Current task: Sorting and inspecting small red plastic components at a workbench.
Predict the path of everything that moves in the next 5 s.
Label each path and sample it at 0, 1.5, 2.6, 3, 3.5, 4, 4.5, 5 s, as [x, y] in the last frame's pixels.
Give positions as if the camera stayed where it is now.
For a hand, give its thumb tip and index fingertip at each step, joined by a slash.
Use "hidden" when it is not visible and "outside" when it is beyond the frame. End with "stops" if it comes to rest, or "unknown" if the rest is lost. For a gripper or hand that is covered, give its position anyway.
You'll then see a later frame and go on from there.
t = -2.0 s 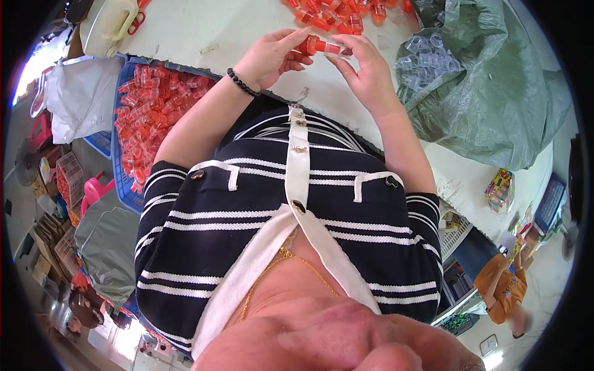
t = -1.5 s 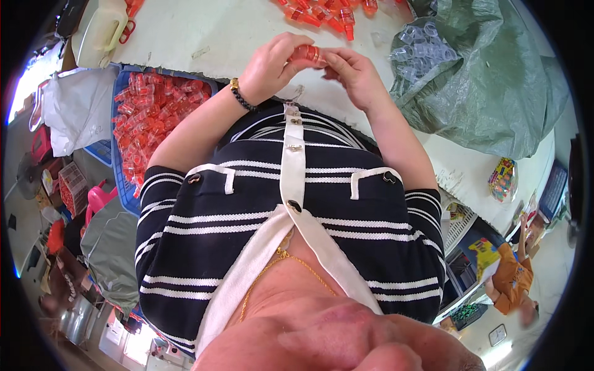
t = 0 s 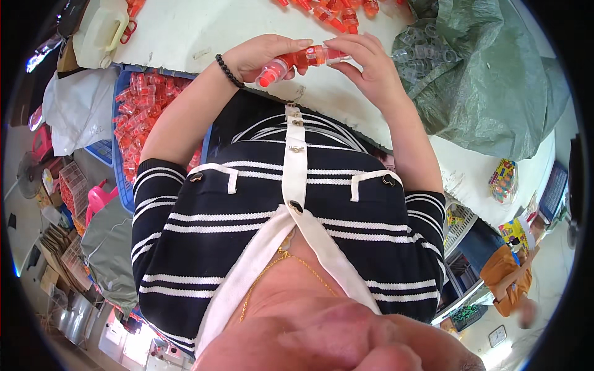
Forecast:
small red plastic bottle: hidden hidden [303, 44] [310, 44] [308, 50] [306, 61] [300, 37] [309, 38]
small red plastic bottle: hidden hidden [295, 61] [300, 63] [299, 71] [303, 83] [296, 56] [304, 54]
clear plastic cap: hidden hidden hidden hidden [329, 50] [324, 62] [313, 34] [321, 33]
clear plastic cap: hidden hidden hidden hidden hidden [369, 44] [363, 46] [325, 55]
left hand: [308, 47]/[311, 59] outside [296, 38]/[301, 41] [299, 39]/[309, 46] [303, 40]/[311, 54] [309, 65]/[311, 53] [290, 33]/[296, 44] [298, 32]/[304, 42]
right hand: [335, 63]/[332, 43] [364, 29]/[372, 18] [415, 37]/[421, 25] [393, 31]/[404, 19] [326, 60]/[328, 38] [327, 69]/[325, 52] [364, 54]/[364, 39] [322, 64]/[321, 43]

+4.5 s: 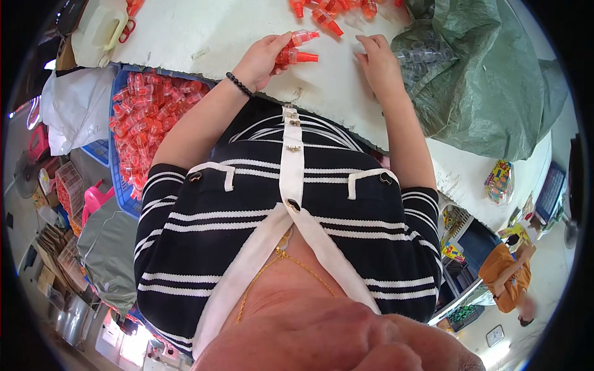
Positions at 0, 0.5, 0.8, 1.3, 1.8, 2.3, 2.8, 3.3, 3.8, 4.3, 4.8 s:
small red plastic bottle: [298, 39] [307, 39] [310, 37] [294, 68] [130, 111] hidden hidden hidden hidden hidden hidden
small red plastic bottle: hidden hidden hidden hidden hidden hidden hidden hidden [285, 32] [292, 58] [298, 61]
small red plastic bottle: hidden hidden hidden hidden hidden hidden hidden [328, 25] [331, 42] [298, 43] [308, 45]
clear plastic cap: [311, 35] [319, 35] [321, 33] [314, 61] hidden hidden hidden hidden hidden hidden hidden
clear plastic cap: [360, 48] [323, 57] [322, 58] hidden hidden hidden hidden hidden hidden hidden hidden
clear plastic cap: hidden hidden hidden hidden hidden hidden hidden hidden hidden [354, 20] [322, 45]
left hand: [288, 34]/[294, 45] [296, 34]/[302, 43] [299, 35]/[301, 40] [294, 81]/[294, 56] [138, 114]/[125, 107] [155, 122]/[138, 119] [150, 165]/[136, 164] [225, 23]/[226, 10] [292, 26]/[282, 23] [288, 36]/[297, 40] [295, 34]/[308, 46]
right hand: [361, 55]/[361, 41] [319, 65]/[319, 45] [312, 65]/[314, 46] [301, 70]/[292, 83] [310, 54]/[301, 49] [403, 289]/[450, 331] [307, 78]/[292, 63] [331, 27]/[337, 16] [332, 54]/[337, 42] [350, 23]/[356, 11] [320, 53]/[319, 34]

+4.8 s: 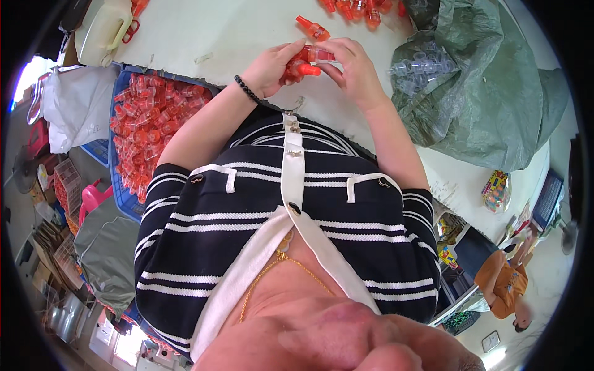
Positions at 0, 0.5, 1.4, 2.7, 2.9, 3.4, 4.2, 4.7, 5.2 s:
small red plastic bottle: [301, 70] [305, 81] [305, 53] hidden hidden hidden hidden hidden hidden
small red plastic bottle: [311, 54] [306, 54] [305, 34] [123, 126] hidden hidden hidden hidden hidden
small red plastic bottle: [315, 29] [315, 29] [315, 29] [315, 29] [315, 29] [309, 47] [301, 74] [301, 78] [311, 84]
small red plastic bottle: hidden hidden hidden hidden [384, 8] [362, 38] [316, 54] [316, 59] [315, 67]
clear plastic cap: [326, 55] [325, 57] [321, 32] hidden hidden hidden hidden hidden hidden
left hand: [298, 42]/[311, 55] [311, 54]/[316, 50] [299, 32]/[295, 33] [130, 125]/[119, 114] [134, 133]/[121, 118] [315, 36]/[327, 18] [302, 47]/[310, 58] [308, 48]/[316, 64] [317, 75]/[315, 57]
right hand: [323, 62]/[323, 44] [325, 62]/[325, 48] [320, 65]/[320, 44] [368, 14]/[377, 7] [369, 8]/[383, 3] [356, 40]/[365, 36] [427, 67]/[429, 51] [333, 69]/[338, 47] [333, 66]/[330, 62]

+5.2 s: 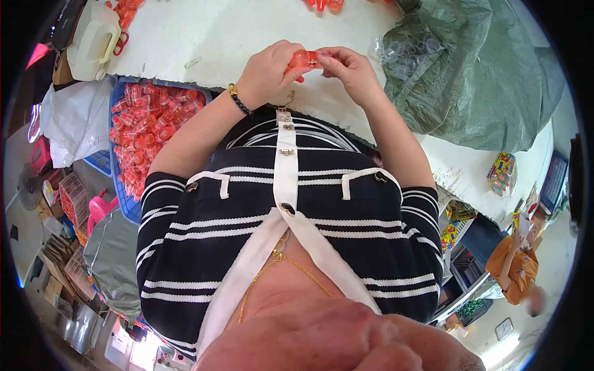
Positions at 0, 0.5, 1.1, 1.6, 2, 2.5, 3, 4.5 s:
small red plastic bottle: [298, 77] [292, 68] [285, 58] [296, 56] [294, 65] [298, 77] [223, 95] hidden
small red plastic bottle: [303, 60] [312, 69] [288, 36] [289, 30] [297, 34] [298, 47] [230, 63] hidden
clear plastic cap: [320, 60] [325, 69] [300, 28] [299, 20] [315, 27] [316, 45] [248, 58] hidden
clear plastic cap: [376, 46] [376, 46] [345, 37] [311, 55] [309, 68] [307, 83] [233, 100] hidden
left hand: [306, 68]/[303, 51] [305, 77]/[307, 58] [281, 36]/[288, 47] [286, 34]/[290, 40] [294, 45]/[285, 32] [302, 56]/[297, 50] [222, 74]/[223, 67] [289, 38]/[299, 38]
right hand: [322, 57]/[319, 54] [326, 53]/[321, 72] [336, 41]/[343, 26] [302, 61]/[303, 44] [305, 58]/[304, 52] [314, 45]/[313, 41] [329, 29]/[329, 23] [321, 54]/[334, 34]

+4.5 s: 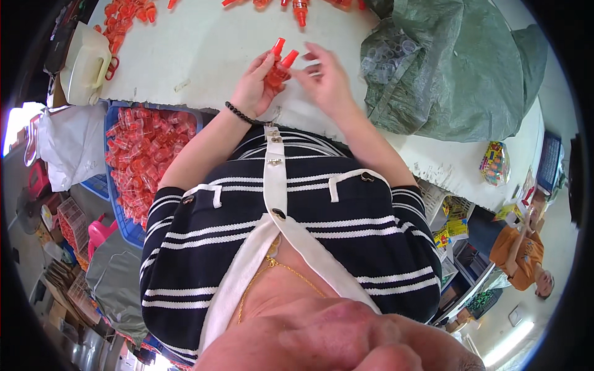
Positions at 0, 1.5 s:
small red plastic bottle: [275, 54] [268, 69]
small red plastic bottle: [281, 70] [268, 90]
left hand: [269, 55]/[280, 55] [272, 73]/[272, 64]
right hand: [300, 69]/[312, 48] [288, 66]/[285, 52]

